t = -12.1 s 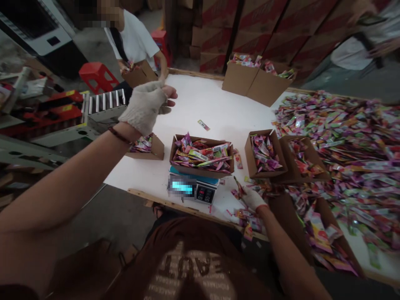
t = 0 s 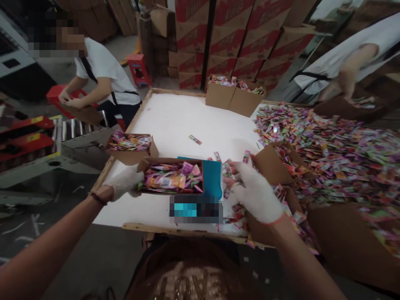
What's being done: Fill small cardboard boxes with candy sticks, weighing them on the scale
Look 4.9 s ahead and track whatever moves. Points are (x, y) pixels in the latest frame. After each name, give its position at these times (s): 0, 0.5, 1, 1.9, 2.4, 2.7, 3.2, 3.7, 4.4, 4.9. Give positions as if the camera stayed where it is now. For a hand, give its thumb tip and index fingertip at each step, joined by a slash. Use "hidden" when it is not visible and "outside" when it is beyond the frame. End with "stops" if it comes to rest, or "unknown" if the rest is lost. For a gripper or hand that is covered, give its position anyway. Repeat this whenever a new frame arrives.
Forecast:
small cardboard box of candy sticks: (172, 177) (151, 171) (128, 166) stops
small cardboard box of candy sticks: (284, 218) (272, 213) (238, 174) (208, 178) stops
few pink candy sticks: hidden hidden hidden (240, 210) (239, 210) (238, 195) hidden hidden hidden hidden
right hand: (232, 180)/(231, 170) (268, 213)/(268, 206) (235, 190)/(228, 189) (256, 170)/(253, 167) (246, 217)/(238, 212) (242, 204)/(236, 198) (266, 181)/(269, 185) (247, 202)/(241, 199) (258, 178)/(254, 182) (240, 188)/(241, 193)

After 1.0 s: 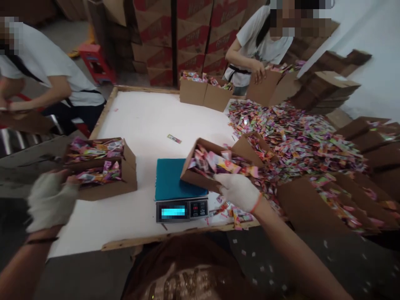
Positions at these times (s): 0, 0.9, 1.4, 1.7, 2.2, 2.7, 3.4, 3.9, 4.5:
small cardboard box of candy sticks: (220, 169) (192, 178) stops
few pink candy sticks: hidden (225, 202) (225, 201) (222, 188) hidden hidden hidden hidden hidden
left hand: (91, 172)/(88, 171) (146, 179)/(144, 167) (150, 187)/(145, 178) (146, 190)/(138, 185) (140, 201)/(134, 196) (128, 213)/(122, 208) (140, 204)/(133, 200) (135, 211)/(128, 208) (145, 208)/(137, 204)
right hand: (219, 185)/(213, 184) (235, 162)/(232, 160) (231, 206)/(225, 203) (227, 195)/(221, 191) (245, 171)/(247, 174) (231, 192)/(225, 191) (237, 170)/(235, 173) (223, 180)/(225, 185) (230, 183)/(226, 182)

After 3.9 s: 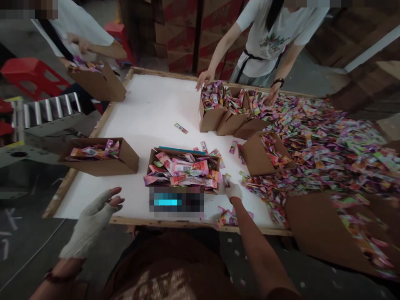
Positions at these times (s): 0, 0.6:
left hand: (121, 195)/(119, 189) (129, 194)/(129, 187)

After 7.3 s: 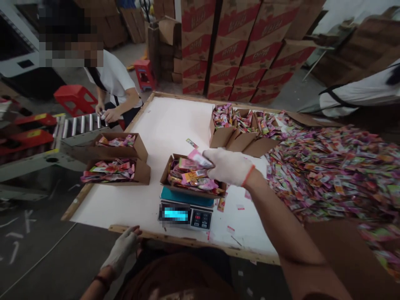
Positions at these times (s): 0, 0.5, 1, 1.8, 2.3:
left hand: (139, 230)/(138, 227) (134, 238)/(133, 236) (134, 241)/(132, 241) (135, 238)/(132, 237) (137, 243)/(134, 242)
right hand: (211, 172)/(206, 164) (220, 202)/(220, 200) (252, 194)/(251, 193) (236, 173)/(235, 166) (240, 189)/(238, 191)

